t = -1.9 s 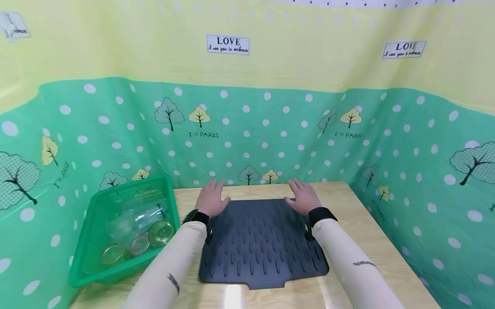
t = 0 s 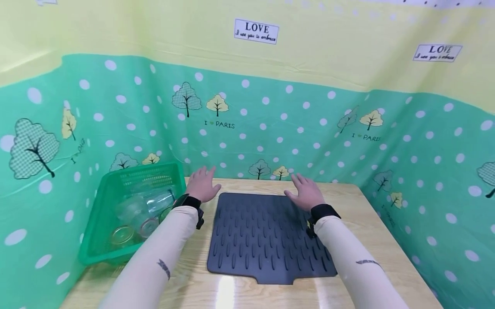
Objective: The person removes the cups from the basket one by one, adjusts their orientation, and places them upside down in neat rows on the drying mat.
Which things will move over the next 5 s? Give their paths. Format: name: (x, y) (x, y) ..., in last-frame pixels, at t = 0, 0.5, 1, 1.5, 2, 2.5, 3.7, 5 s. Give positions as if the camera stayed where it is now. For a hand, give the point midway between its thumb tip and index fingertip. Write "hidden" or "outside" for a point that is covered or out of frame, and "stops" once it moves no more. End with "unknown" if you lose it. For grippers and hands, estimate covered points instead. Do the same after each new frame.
left hand: (213, 177) (210, 175) (186, 169) (163, 186) (164, 202) (163, 199) (164, 202) (168, 203)
right hand: (288, 184) (288, 186) (303, 202) (318, 224) (322, 227) stops

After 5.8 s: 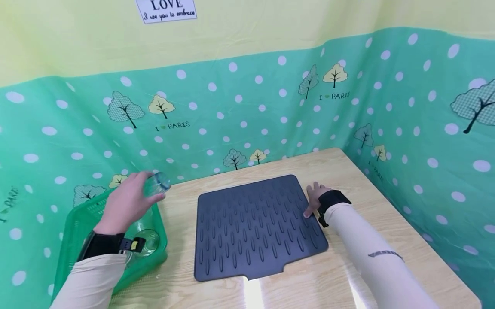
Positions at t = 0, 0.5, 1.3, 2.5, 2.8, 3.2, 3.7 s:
blue-tinted glass cup: (157, 185) (192, 182) (211, 186) (221, 186) (224, 192) stops
left hand: (152, 186) (189, 178) (210, 185) (219, 183) (222, 192) stops

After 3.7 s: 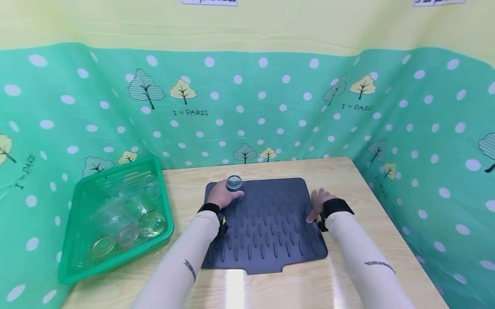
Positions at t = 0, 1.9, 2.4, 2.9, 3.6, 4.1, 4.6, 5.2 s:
left hand: (235, 189) (234, 192) (232, 192) (232, 191) (231, 194) (228, 193) (234, 184) (207, 186)

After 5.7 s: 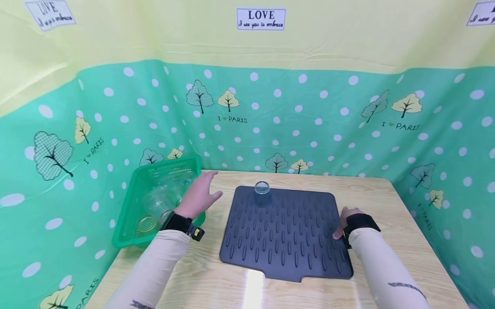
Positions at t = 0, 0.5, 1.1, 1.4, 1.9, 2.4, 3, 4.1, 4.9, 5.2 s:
left hand: (215, 182) (195, 184) (187, 189) (190, 192) (192, 196) (191, 200) (191, 205) stops

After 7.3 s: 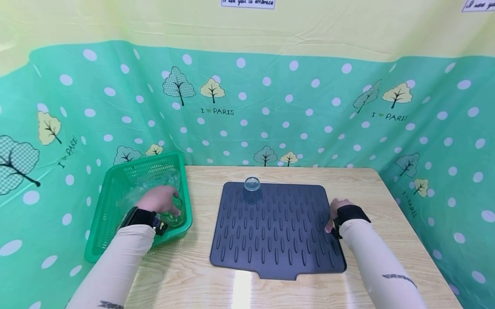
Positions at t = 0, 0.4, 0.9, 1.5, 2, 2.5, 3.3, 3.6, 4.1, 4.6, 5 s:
green-tinted glass cup: (173, 212) (174, 212) (174, 213) (174, 212) (173, 208) (174, 191) (220, 183) (233, 184) (234, 188) (243, 190) (240, 190)
left hand: (175, 207) (175, 207) (175, 207) (175, 208) (173, 206) (170, 188) (212, 185) (217, 187) (219, 193) (228, 195) (225, 196)

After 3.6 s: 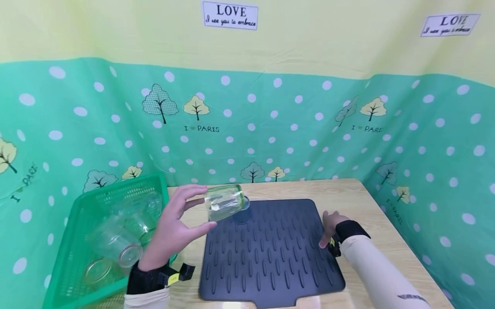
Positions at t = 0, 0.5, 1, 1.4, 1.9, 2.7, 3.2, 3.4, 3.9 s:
green-tinted glass cup: (225, 203) (227, 207) (236, 209) (234, 209) (225, 201) (247, 206) (269, 189) (277, 188) (277, 189)
left hand: (208, 207) (210, 214) (220, 216) (217, 216) (209, 211) (232, 217) (230, 202) (234, 203) (235, 206)
right hand: (322, 232) (320, 229) (321, 228) (320, 227) (306, 212) (251, 198) (275, 184) stops

